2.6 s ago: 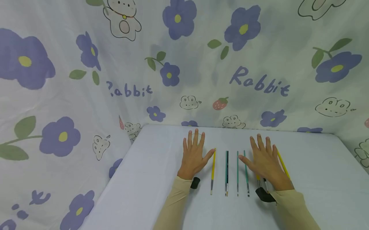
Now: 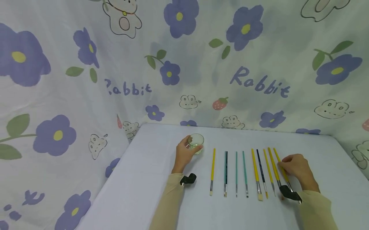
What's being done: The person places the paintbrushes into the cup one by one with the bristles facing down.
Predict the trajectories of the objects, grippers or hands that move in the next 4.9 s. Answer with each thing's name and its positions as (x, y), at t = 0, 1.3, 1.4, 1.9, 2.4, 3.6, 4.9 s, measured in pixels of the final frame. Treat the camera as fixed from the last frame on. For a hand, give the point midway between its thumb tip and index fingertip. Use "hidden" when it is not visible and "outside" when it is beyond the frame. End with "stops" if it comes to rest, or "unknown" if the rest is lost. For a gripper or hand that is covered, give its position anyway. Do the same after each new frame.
yellow paintbrush with small tip: (284, 172) (281, 164) (280, 163) (275, 158) (267, 151) (237, 134) (214, 130)
right hand: (277, 165) (281, 156) (280, 155) (275, 151) (265, 146) (237, 129) (213, 126)

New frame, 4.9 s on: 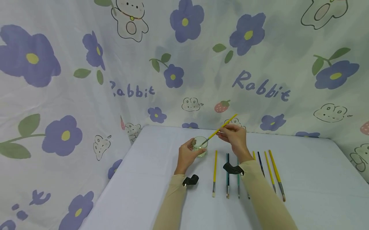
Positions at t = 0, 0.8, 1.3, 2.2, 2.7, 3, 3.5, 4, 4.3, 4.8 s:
yellow paintbrush with small tip: (217, 132) (214, 135) (211, 137) (208, 137) stops
right hand: (216, 128) (211, 132) (208, 134) (221, 134) (244, 139) (259, 142) (271, 146) (273, 154) (272, 159) (272, 165)

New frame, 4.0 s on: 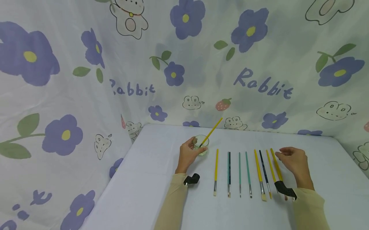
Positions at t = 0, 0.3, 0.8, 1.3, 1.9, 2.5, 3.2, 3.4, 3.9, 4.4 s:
thick yellow paintbrush with brown bristles: (279, 174) (279, 174) (279, 174) (280, 175) (279, 169) (276, 164) (266, 157) (263, 153) (253, 144) (244, 137)
right hand: (275, 153) (274, 158) (274, 164) (274, 166) (276, 160) (275, 154) (266, 146) (263, 142) (253, 136) (245, 129)

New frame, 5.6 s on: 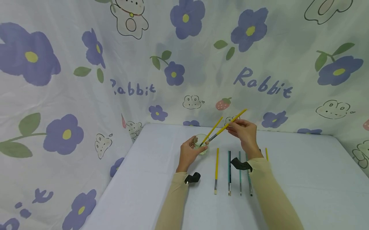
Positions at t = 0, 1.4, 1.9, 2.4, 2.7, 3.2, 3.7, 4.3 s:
thick yellow paintbrush with brown bristles: (225, 127) (216, 132) (213, 134) stops
right hand: (226, 122) (215, 128) (213, 129) (219, 128) (228, 130) (250, 136) (267, 143) (271, 151)

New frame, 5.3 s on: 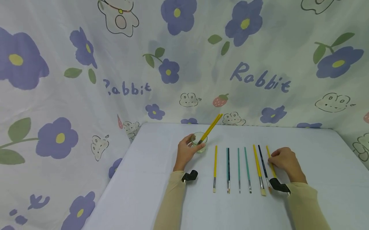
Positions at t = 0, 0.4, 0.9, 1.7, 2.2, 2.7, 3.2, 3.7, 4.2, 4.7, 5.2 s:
thin yellow paintbrush: (273, 169) (275, 170) (275, 163) (267, 156) (259, 151) (249, 143) (239, 136) (232, 131) (226, 127) (219, 126) (214, 130)
right hand: (267, 160) (268, 163) (270, 154) (266, 146) (257, 142) (247, 136) (238, 130) (232, 126) (227, 122) (219, 122) (213, 124)

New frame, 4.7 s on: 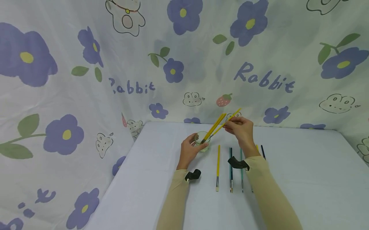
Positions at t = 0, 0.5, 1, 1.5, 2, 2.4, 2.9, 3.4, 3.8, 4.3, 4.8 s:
thin yellow paintbrush: (223, 125) (217, 129) (215, 131) stops
right hand: (222, 121) (217, 124) (214, 126) (213, 127) (214, 127) (221, 126) (237, 127) (254, 132) (261, 138) (263, 143) (263, 152)

